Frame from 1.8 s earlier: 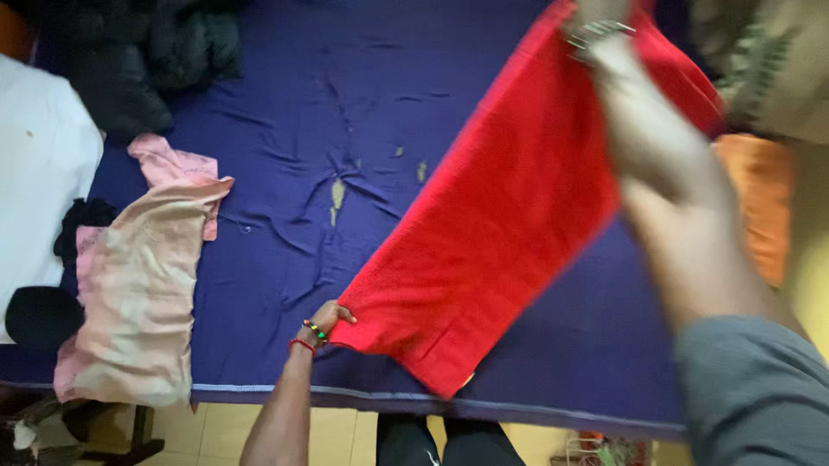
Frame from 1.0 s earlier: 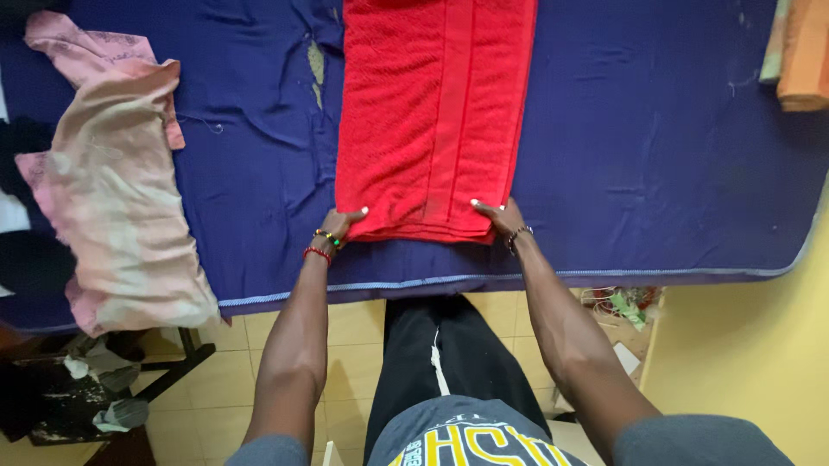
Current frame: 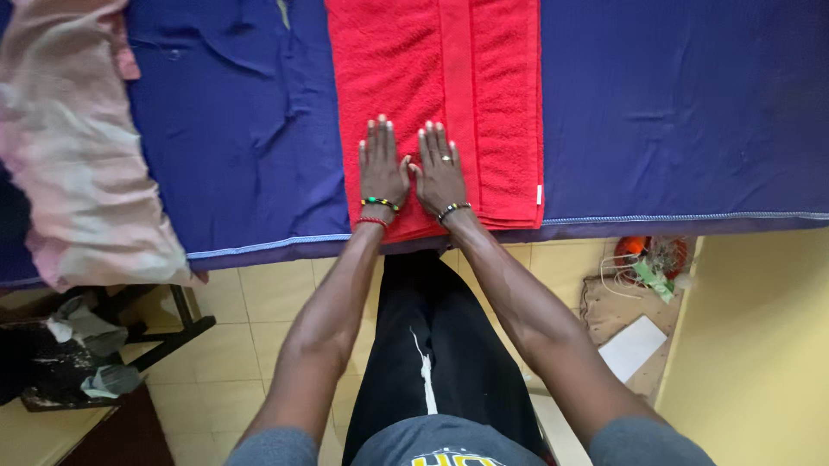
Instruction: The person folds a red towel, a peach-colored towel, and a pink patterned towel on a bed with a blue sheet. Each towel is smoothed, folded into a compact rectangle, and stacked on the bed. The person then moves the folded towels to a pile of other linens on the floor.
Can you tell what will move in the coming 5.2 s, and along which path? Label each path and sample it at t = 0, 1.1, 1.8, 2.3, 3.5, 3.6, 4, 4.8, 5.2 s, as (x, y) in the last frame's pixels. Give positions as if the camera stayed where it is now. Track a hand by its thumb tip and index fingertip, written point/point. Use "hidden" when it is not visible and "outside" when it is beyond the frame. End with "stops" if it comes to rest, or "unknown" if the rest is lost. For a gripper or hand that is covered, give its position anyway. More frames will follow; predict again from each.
red towel: (438, 71) outside outside outside (439, 46) (437, 44) (437, 62) (484, 84) (488, 50)
left hand: (407, 159)/(383, 122) (370, 4)/outside outside outside (365, 213)/(368, 180) (347, 235)/(367, 201) (363, 247)/(381, 223) (541, 228)/(547, 221) (524, 210)/(543, 204)
right hand: (421, 163)/(438, 126) outside outside unknown

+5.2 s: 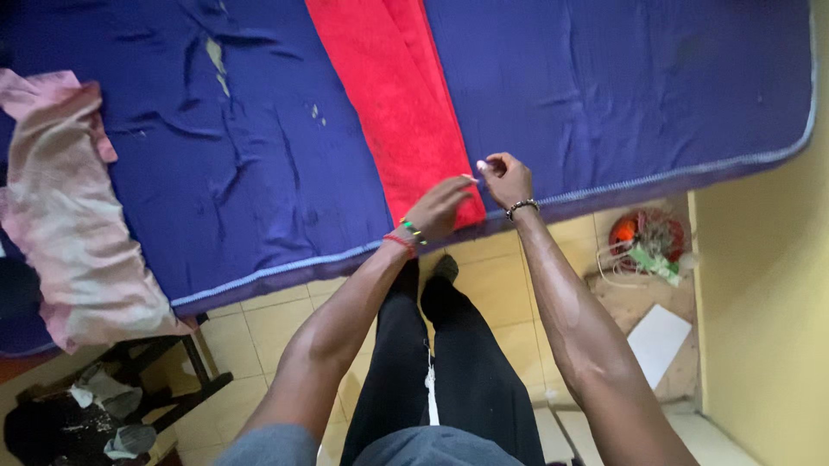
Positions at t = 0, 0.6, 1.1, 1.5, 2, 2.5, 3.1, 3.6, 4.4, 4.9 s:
red towel: (386, 71) (376, 31) (372, 24) (388, 22) (391, 54) (398, 78) (402, 74) (391, 42) (388, 37) (394, 54)
left hand: (453, 202)/(467, 192) outside outside outside (413, 35)/outside (437, 146)/(412, 117) (396, 182)/(383, 177) (418, 72)/(397, 31) unknown
right hand: (477, 161)/(487, 157) (405, 101)/(424, 86) (408, 94)/(424, 94) (424, 115)/(442, 113) (448, 171)/(451, 165) (475, 187)/(486, 184) (437, 166)/(445, 131) (410, 135)/(431, 92) (417, 147)/(437, 113) (414, 138)/(430, 92)

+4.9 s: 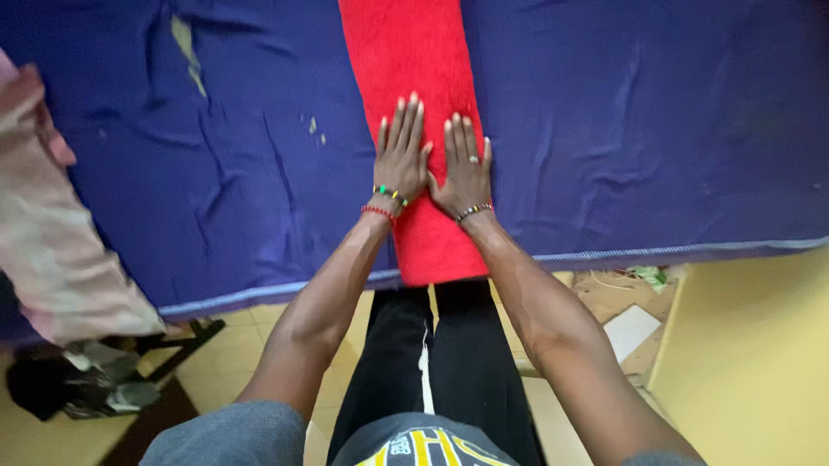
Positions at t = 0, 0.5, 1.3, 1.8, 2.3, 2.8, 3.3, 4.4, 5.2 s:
red towel: (414, 78) (426, 130) (428, 163) (419, 150) (413, 141) (410, 129) (421, 135) (398, 91) (396, 29)
left hand: (428, 143)/(417, 105) (389, 263)/(411, 236) (419, 264)/(421, 243) (410, 222)/(397, 215) (422, 207)/(404, 174) (406, 207)/(403, 175) (394, 209)/(405, 182) (379, 134)/(365, 125) (353, 32)/(340, 37)
right hand: (427, 178)/(452, 129) (494, 259)/(482, 233) (488, 257)/(479, 233) (471, 205)/(485, 201) (436, 207)/(445, 174) (450, 203)/(451, 169) (492, 228)/(474, 190) (436, 118)/(470, 75) outside

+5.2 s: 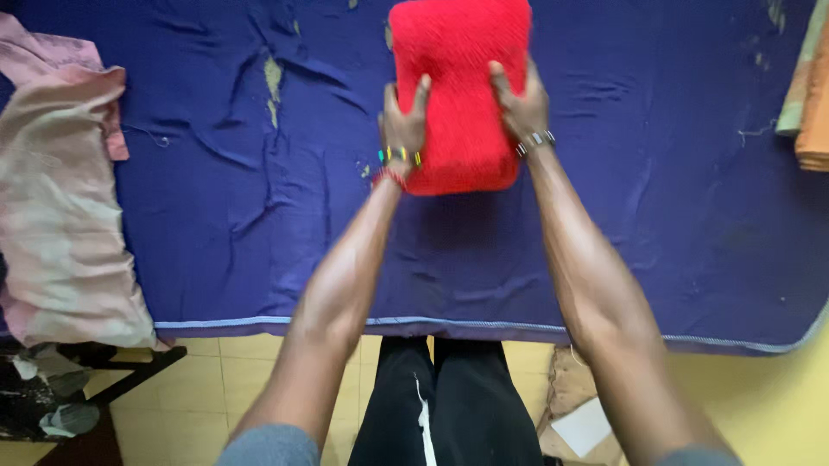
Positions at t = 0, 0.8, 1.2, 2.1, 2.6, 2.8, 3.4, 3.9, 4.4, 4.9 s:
red towel: (461, 93) (452, 156) (639, 166) outside outside stops
peach-colored towel with pale circles: (62, 214) (62, 214) (62, 214) (62, 214) (62, 214) (62, 214) (62, 214) (92, 212) (30, 218) (149, 254)
left hand: (424, 88)/(403, 89) (436, 163)/(433, 147) (671, 173)/(646, 152) (685, 130)/(647, 123) (670, 166)/(648, 145) (538, 226)/(518, 205) (166, 356)/(157, 342) (71, 327)/(59, 317) (46, 306)/(3, 306) (141, 297)/(126, 266)
right hand: (490, 67)/(516, 53) (493, 158)/(498, 151) (716, 181)/(701, 205) outside outside (694, 227)/(704, 196) (263, 308)/(275, 276) (65, 121)/(72, 112) outside (182, 117)/(154, 123)

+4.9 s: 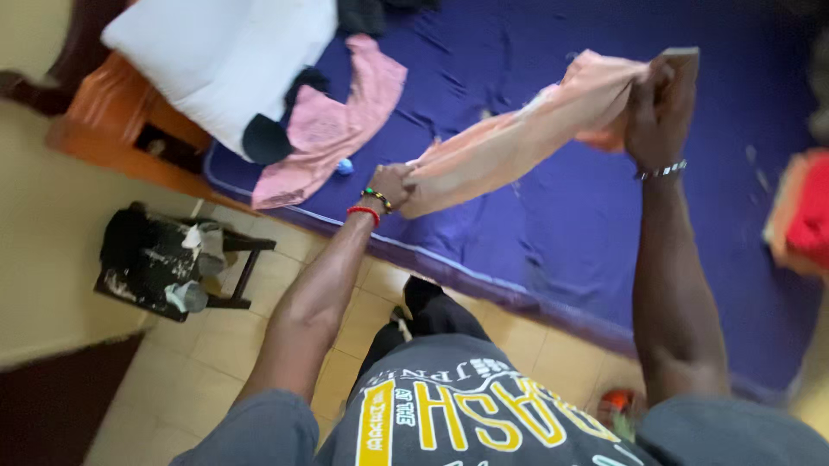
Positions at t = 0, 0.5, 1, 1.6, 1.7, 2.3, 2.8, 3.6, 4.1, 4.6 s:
peach-colored towel with pale circles: (525, 136) (583, 242) (684, 251) outside outside (780, 218) (750, 130) (736, 83) outside (707, 52)
left hand: (417, 185)/(420, 167) (616, 209)/(632, 195) (627, 240)/(614, 235) outside outside (691, 158)/(696, 154) outside outside outside (597, 66)/(599, 68)
right hand: (651, 79)/(653, 76) (613, 227)/(623, 190) (779, 225)/(779, 220) outside outside outside outside outside outside (777, 154)/(776, 152)

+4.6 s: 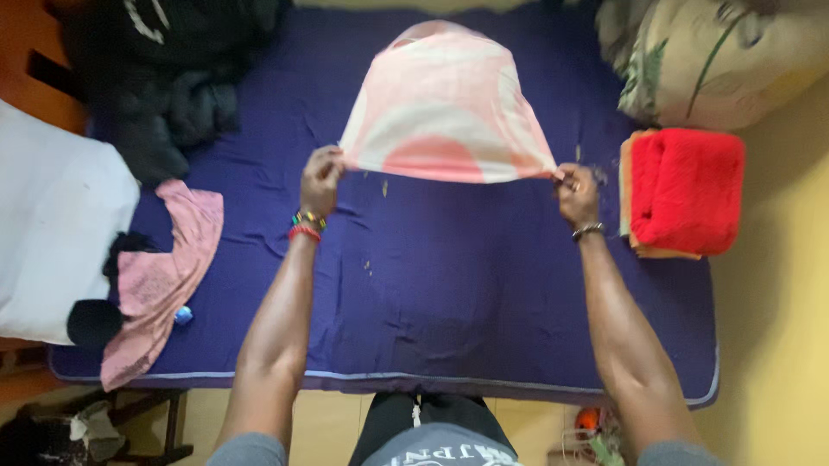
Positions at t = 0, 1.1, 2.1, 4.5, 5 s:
peach-colored towel with pale circles: (443, 110) (435, 229) (436, 229) (439, 230) (437, 236)
left hand: (337, 166)/(343, 165) (362, 266)/(363, 260) (388, 221)/(387, 220) (357, 174)/(359, 170) (360, 208)/(369, 203)
right hand: (557, 176)/(555, 174) (502, 255)/(505, 253) (478, 219)/(482, 209) (517, 157)/(516, 152) (513, 200)/(506, 194)

